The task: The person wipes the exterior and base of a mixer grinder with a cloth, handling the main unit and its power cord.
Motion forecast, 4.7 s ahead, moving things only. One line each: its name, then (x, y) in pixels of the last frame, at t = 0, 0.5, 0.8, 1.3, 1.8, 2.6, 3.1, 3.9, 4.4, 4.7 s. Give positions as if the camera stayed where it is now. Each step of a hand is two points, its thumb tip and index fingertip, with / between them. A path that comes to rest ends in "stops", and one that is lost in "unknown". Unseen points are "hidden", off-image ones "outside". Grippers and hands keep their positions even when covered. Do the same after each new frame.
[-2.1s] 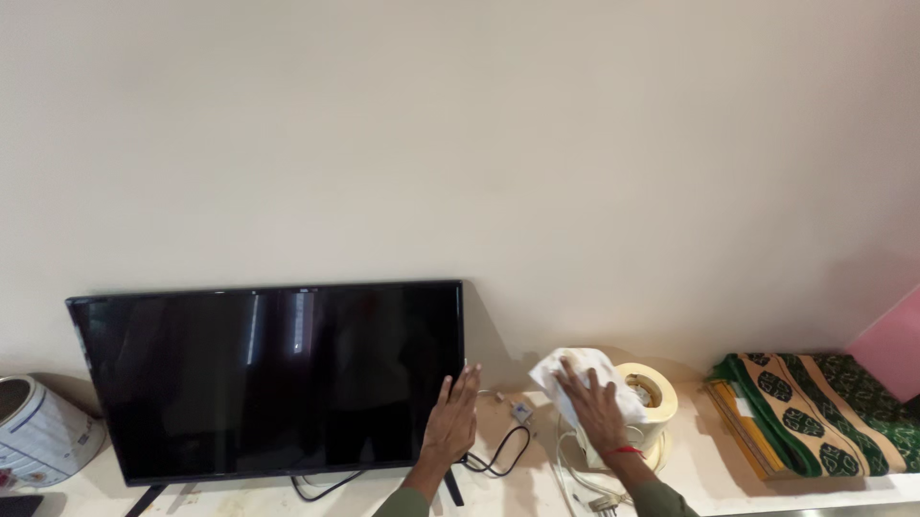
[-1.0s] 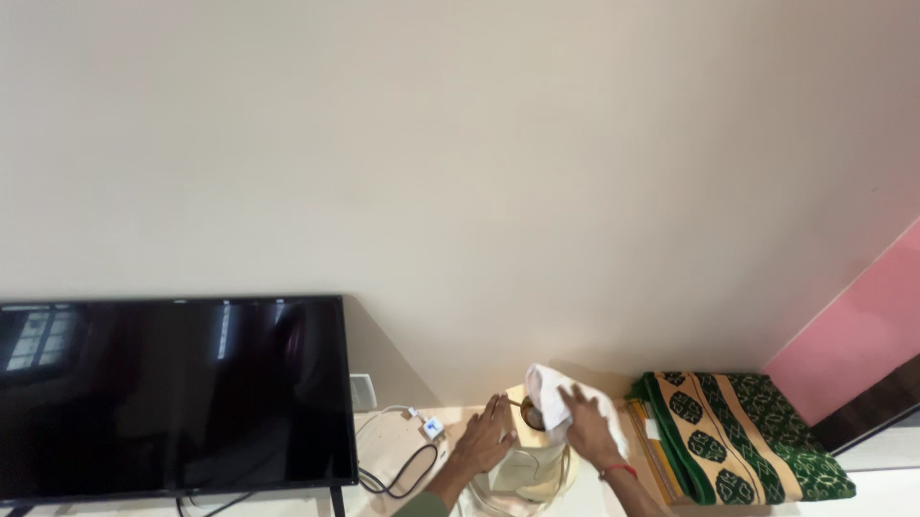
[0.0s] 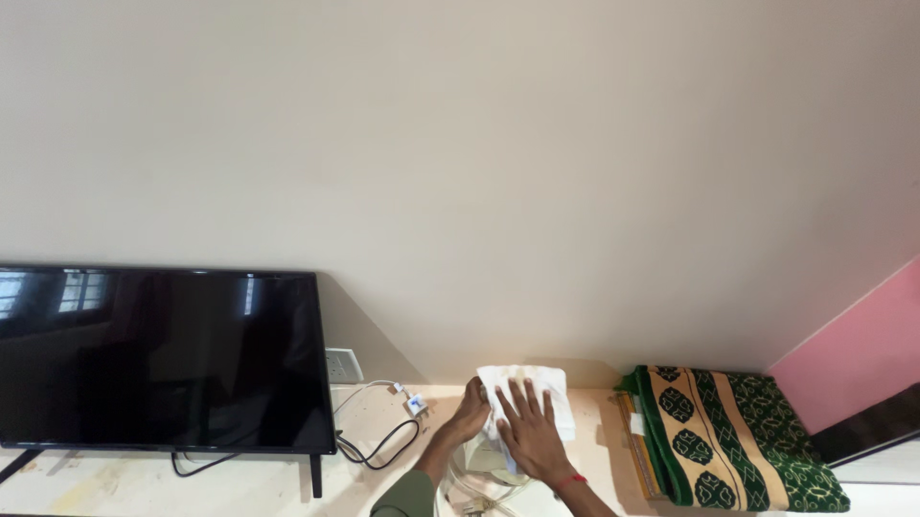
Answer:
white cloth: (526, 401) (550, 391) (561, 385) (577, 382) (541, 379) (553, 372) (586, 391) (550, 390) (554, 393) (541, 397)
cream mixer grinder base with cord: (499, 451) (515, 433) (533, 431) (554, 428) (550, 419) (560, 423) (563, 434) (582, 422) (574, 419) (572, 413)
left hand: (497, 391)/(485, 372) (506, 382)/(501, 360) (526, 376)/(517, 356) (556, 384)/(532, 366) (516, 386)/(499, 367) (533, 378)/(521, 368) (551, 380)/(539, 367) (587, 401)/(573, 370) (570, 396)/(559, 370) (542, 374)/(534, 355)
right hand: (499, 422)/(498, 387) (536, 402)/(532, 367) (530, 396)/(524, 364) (580, 386)/(584, 354) (563, 379)/(558, 357) (561, 361)/(562, 343) (570, 384)/(577, 359) (601, 376)/(596, 362) stops

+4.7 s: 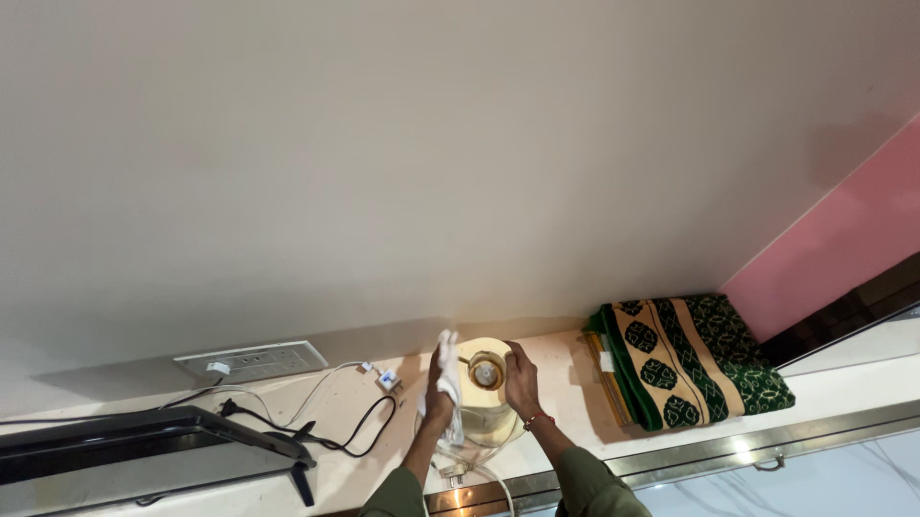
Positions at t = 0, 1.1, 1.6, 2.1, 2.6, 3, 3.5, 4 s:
white cloth: (448, 382) (461, 368) (462, 367) (469, 364) (482, 357) (493, 354) (475, 355) (476, 351)
cream mixer grinder base with cord: (483, 392) (485, 405) (490, 401) (494, 406) (480, 410) stops
left hand: (447, 359)/(442, 337) (493, 373)/(489, 338) (490, 380)/(489, 346) (515, 379)/(509, 340) (457, 361)/(448, 336) (472, 369)/(457, 346) (464, 367)/(444, 344) (472, 372)/(452, 349)
right hand: (511, 352)/(503, 342) (512, 359)/(502, 343) (513, 357)/(502, 343) (515, 352)/(515, 334) (464, 377)/(460, 339) (490, 373)/(492, 338) (488, 360)/(482, 331) (488, 362)/(484, 334)

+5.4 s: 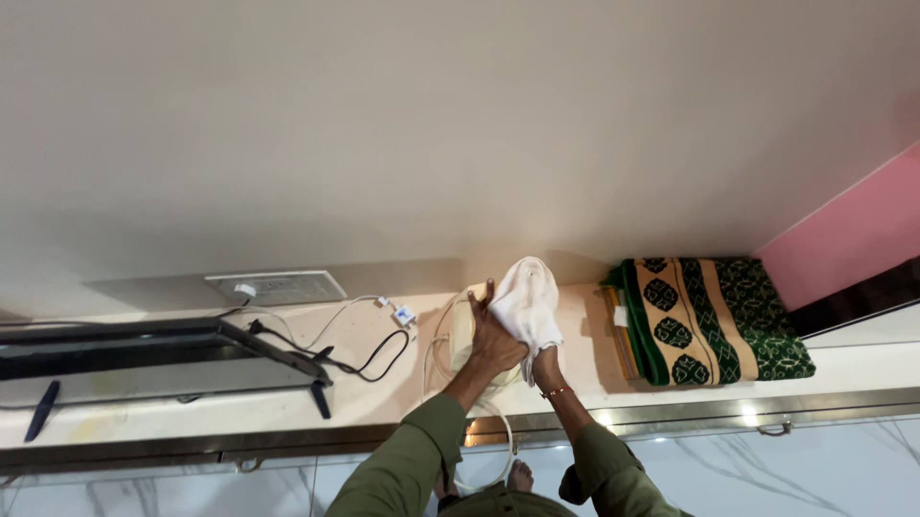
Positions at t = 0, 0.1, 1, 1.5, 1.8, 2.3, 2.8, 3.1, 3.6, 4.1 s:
white cloth: (528, 304) (511, 297) (494, 311) (472, 303) (473, 300) (479, 305) (468, 299) (440, 294) (467, 295) (458, 288)
left hand: (541, 323)/(522, 283) (538, 330)/(520, 283) (475, 341)/(460, 282) (463, 340)/(441, 282) (466, 342)/(451, 285) (468, 344)/(449, 289) (468, 341)/(442, 290) (469, 343)/(447, 295) stops
right hand: (539, 314)/(530, 303) (534, 314)/(529, 298) (488, 332)/(495, 307) (477, 331)/(479, 303) (467, 320)/(471, 294) (470, 318)/(474, 297) (490, 314)/(480, 299) (456, 316)/(456, 293) (476, 315)/(469, 313) (484, 315)/(478, 296)

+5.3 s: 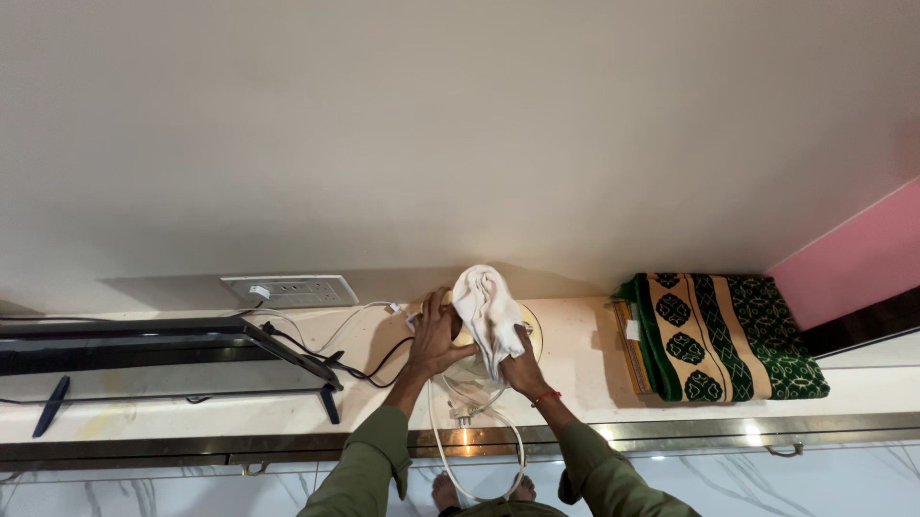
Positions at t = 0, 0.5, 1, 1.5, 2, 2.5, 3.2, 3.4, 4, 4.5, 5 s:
white cloth: (489, 310) (460, 311) (466, 303) (480, 302) (520, 315) (506, 309) (491, 313) (482, 302) (537, 304) (475, 308) (476, 338)
cream mixer grinder base with cord: (482, 345) (484, 344) (482, 343) (482, 343) (480, 340) (479, 341) (482, 345) (484, 344) (501, 350) (492, 344) (502, 354)
left hand: (479, 350)/(457, 305) (477, 356)/(458, 304) (476, 348)/(461, 306) (482, 347)/(457, 294) (480, 351)/(465, 291) (481, 350)/(465, 290) (483, 348)/(465, 295) (487, 346)/(469, 302) (533, 345)/(522, 313) (453, 308)/(455, 297) (467, 339)/(462, 312)
right hand: (497, 346)/(502, 322) (480, 336)/(493, 309) (469, 335)/(478, 312) (497, 324)/(495, 305) (536, 334)/(533, 315) (518, 334)/(513, 305) (497, 343)/(495, 326) (493, 330)/(494, 310) (548, 334)/(543, 318) (465, 359)/(470, 324) (501, 312)/(502, 289)

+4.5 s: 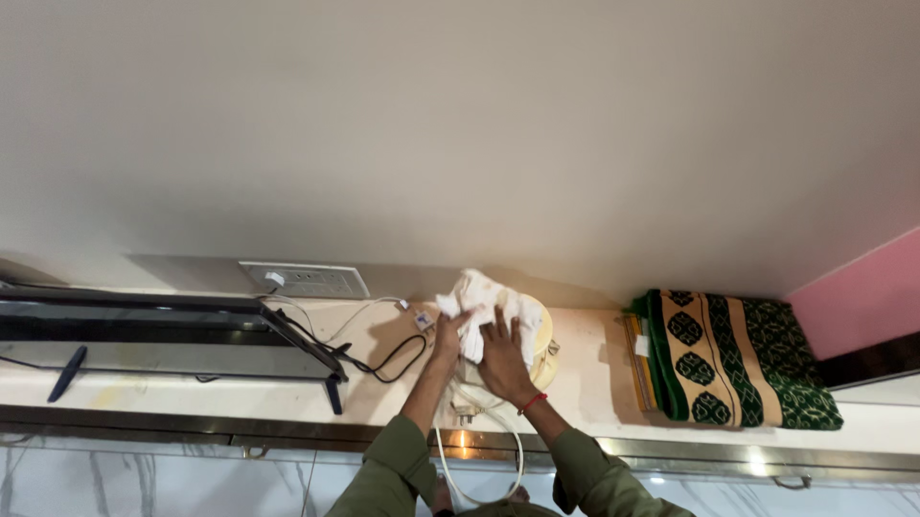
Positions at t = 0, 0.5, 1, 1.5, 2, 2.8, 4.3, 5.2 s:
white cloth: (486, 310) (485, 340) (471, 356) (467, 363) (471, 337) (469, 359) (478, 337) (472, 327)
left hand: (463, 309)/(467, 299) (476, 341)/(472, 314) (467, 331)/(471, 321) (469, 332)/(469, 322) (476, 318)/(471, 300) (464, 329)/(470, 320) (490, 335)/(482, 310) (476, 306)/(472, 292)
right hand: (473, 359)/(480, 325) (511, 316)/(514, 293) (507, 313)/(512, 290) (507, 315)/(512, 292) (510, 311)/(513, 289) (512, 309)/(513, 287) stops

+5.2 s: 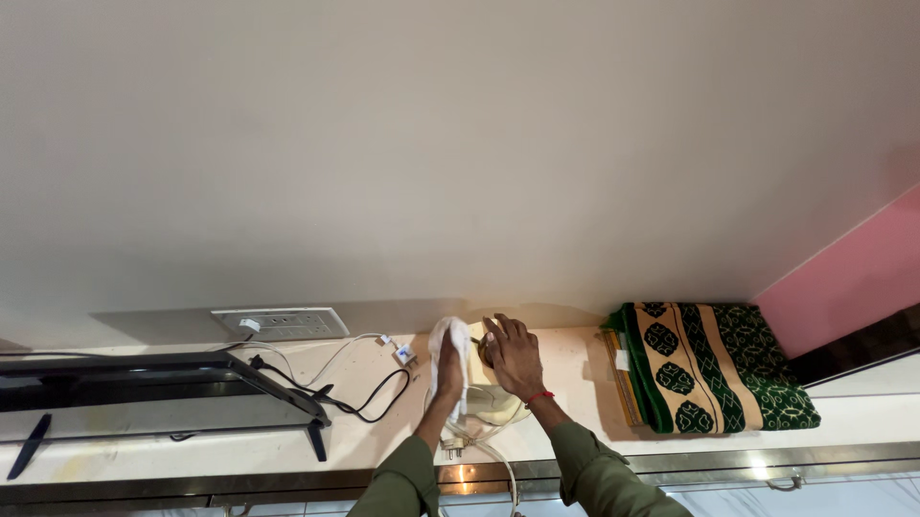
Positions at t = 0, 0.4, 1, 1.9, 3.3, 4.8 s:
white cloth: (450, 359) (456, 375) (464, 342) (539, 360) (529, 346) (506, 337)
left hand: (452, 337)/(448, 323) (466, 365)/(457, 340) (522, 378)/(513, 342) (491, 350)/(482, 321) (512, 352)/(501, 319) (480, 333)/(461, 310)
right hand: (491, 337)/(488, 319) (492, 337)/(490, 315) (478, 345)/(473, 327) (535, 359)/(532, 350) (519, 349)/(519, 338) (481, 349)/(494, 352)

